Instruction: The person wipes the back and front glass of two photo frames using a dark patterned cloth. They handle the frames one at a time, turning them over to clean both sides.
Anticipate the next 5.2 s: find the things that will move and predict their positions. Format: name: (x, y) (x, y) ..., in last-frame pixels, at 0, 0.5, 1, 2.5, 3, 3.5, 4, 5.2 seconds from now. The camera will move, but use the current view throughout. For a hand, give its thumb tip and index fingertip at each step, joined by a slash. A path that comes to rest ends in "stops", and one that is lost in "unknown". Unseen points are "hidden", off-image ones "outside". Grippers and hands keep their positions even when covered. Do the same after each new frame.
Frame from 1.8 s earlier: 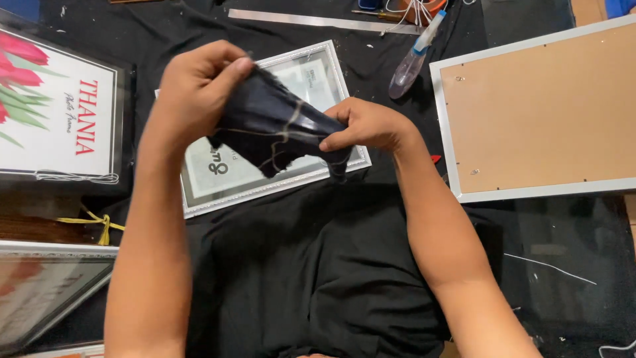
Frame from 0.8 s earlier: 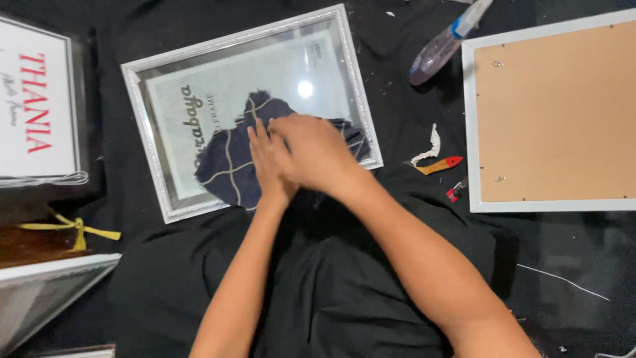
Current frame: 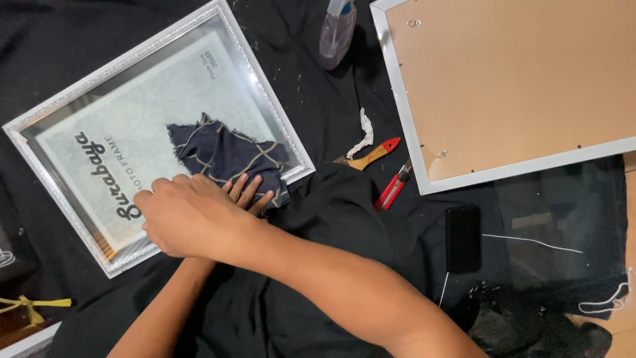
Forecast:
dark navy checked cloth: (229, 159) (227, 162) (232, 147) (249, 133) (242, 135) (250, 143) (249, 138) (242, 125)
left hand: (267, 220)/(273, 194) (262, 222)/(268, 198) (294, 139)/(275, 108) (305, 186)/(311, 158) (300, 187)/(305, 161) (365, 190)/(313, 149) (345, 218)/(318, 144) (320, 165)/(298, 127)
right hand: (146, 223)/(155, 208) (140, 209)/(147, 198) (113, 193)/(127, 183) (88, 340)/(86, 342) (80, 320)/(77, 311) (146, 242)/(150, 261) (147, 261)/(142, 267) (171, 237)/(167, 247)

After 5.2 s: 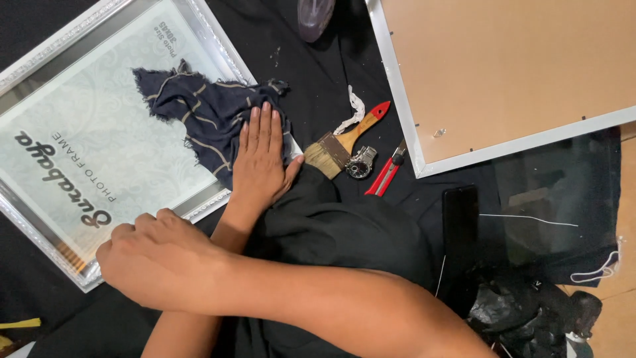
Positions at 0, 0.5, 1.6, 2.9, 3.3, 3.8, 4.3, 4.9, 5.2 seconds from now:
dark navy checked cloth: (211, 114) (218, 115) (213, 75) (233, 133) (203, 169) (127, 216) (106, 215) (20, 149) (38, 73)
left hand: (303, 155)/(276, 112) (288, 151)/(291, 138) (263, 100)/(234, 66) (280, 204)/(280, 174) (201, 247)/(196, 219) (145, 251)/(112, 249) (83, 225)/(45, 225) outside (64, 64)/(56, 53)
right hand: (138, 252)/(134, 264) (129, 258)/(128, 271) (103, 253)/(112, 249) (119, 151)/(130, 162) (142, 153)/(150, 160) (151, 148)/(159, 155) (150, 147)/(157, 151) (145, 140)/(153, 146) (134, 142)/(138, 147)

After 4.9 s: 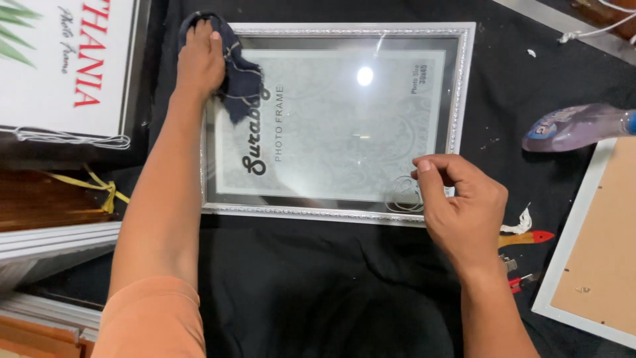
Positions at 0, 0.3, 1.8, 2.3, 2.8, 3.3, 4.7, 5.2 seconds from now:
dark navy checked cloth: (231, 68) (309, 33) (358, 198) (379, 221) (382, 201) (372, 190) (363, 173) (334, 189)
left hand: (215, 34)/(210, 18) (334, 39)/(330, 27) (352, 215)/(354, 200) (333, 196)/(352, 183) (329, 192)/(333, 198) (344, 181)/(324, 189) (274, 181)/(274, 178) (380, 208)/(354, 170)
right hand: (426, 163)/(417, 167) (431, 165)/(421, 166) (511, 180)/(491, 173) (421, 216)/(407, 204) (474, 197)/(468, 154) (441, 184)/(432, 168) (441, 195)/(442, 193) (434, 200)/(450, 181)

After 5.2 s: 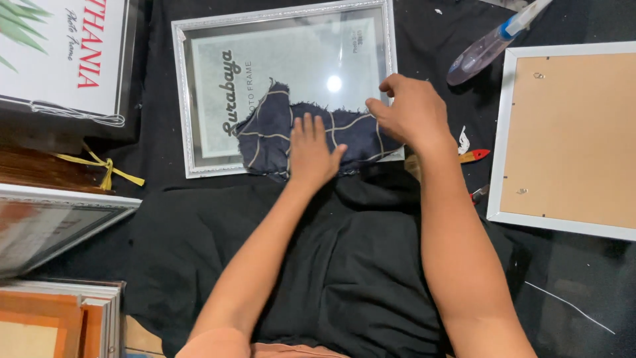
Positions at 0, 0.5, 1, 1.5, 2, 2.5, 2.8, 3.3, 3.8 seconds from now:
dark navy checked cloth: (303, 137) (276, 145) (278, 135) (354, 74) (355, 73) (229, 133) (289, 111) (342, 62) (227, 103)
left hand: (345, 148)/(318, 119) (301, 147)/(276, 127) (346, 148)/(324, 122) (397, 59)/(387, 25) (394, 108)/(391, 73) (248, 127)/(209, 101) (360, 127)/(334, 92) (399, 51)/(387, 17) (222, 83)/(197, 64)
right hand: (370, 102)/(384, 91) (363, 89)/(370, 84) (407, 45)/(405, 47) (472, 13)/(459, 14) (457, 8)/(448, 10) (452, 24)/(437, 25) (431, 30)/(419, 32) (452, 11)/(441, 10) (450, 15)/(439, 18)

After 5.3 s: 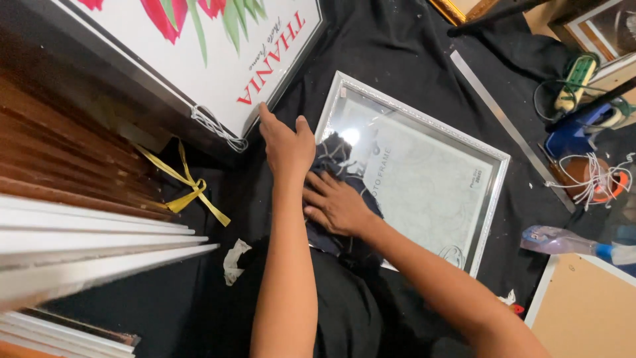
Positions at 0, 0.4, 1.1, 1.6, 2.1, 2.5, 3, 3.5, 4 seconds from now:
dark navy checked cloth: (340, 197) (345, 130) (343, 128) (368, 125) (454, 145) (470, 178) (469, 248) (467, 229) (463, 235)
left hand: (296, 119)/(261, 106) (304, 118)/(285, 111) (319, 118)/(285, 108) (316, 132)/(288, 128) (380, 202)/(364, 169) (380, 276)/(419, 223) (374, 265)/(419, 216) (412, 203)/(392, 156) (314, 165)/(290, 148)
right hand: (304, 211)/(294, 189) (325, 99)/(332, 79) (314, 92)/(334, 73) (401, 123)/(415, 111) (488, 163)/(499, 159) (476, 234)/(479, 221) (472, 300)/(475, 310) (433, 281)/(457, 258) (441, 294)/(448, 264)

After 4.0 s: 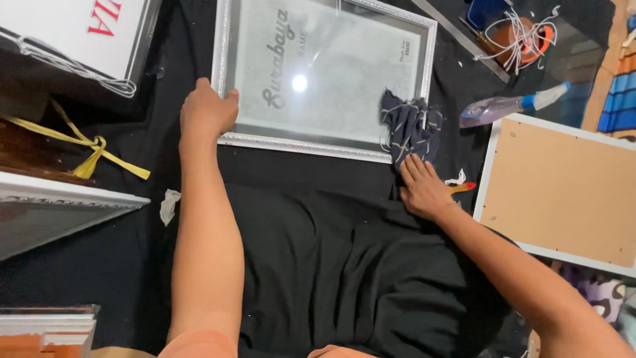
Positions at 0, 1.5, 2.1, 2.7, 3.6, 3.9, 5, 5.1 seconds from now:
dark navy checked cloth: (409, 129) (236, 85) outside (412, 24) (389, 120) (271, 113) (315, 119) (339, 123)
left hand: (232, 93)/(203, 84) (169, 58)/(163, 56) (231, 58)/(208, 46) (241, 62)/(218, 47) (238, 61)/(204, 61) (245, 55)/(204, 58) (346, 138)/(334, 103) (370, 147)/(363, 113)
right hand: (402, 191)/(402, 163) (228, 126)/(216, 108) outside (423, 38)/(433, 30) (336, 143)/(355, 121) (208, 162)/(210, 127) (393, 134)/(392, 117) (395, 135)/(393, 121)

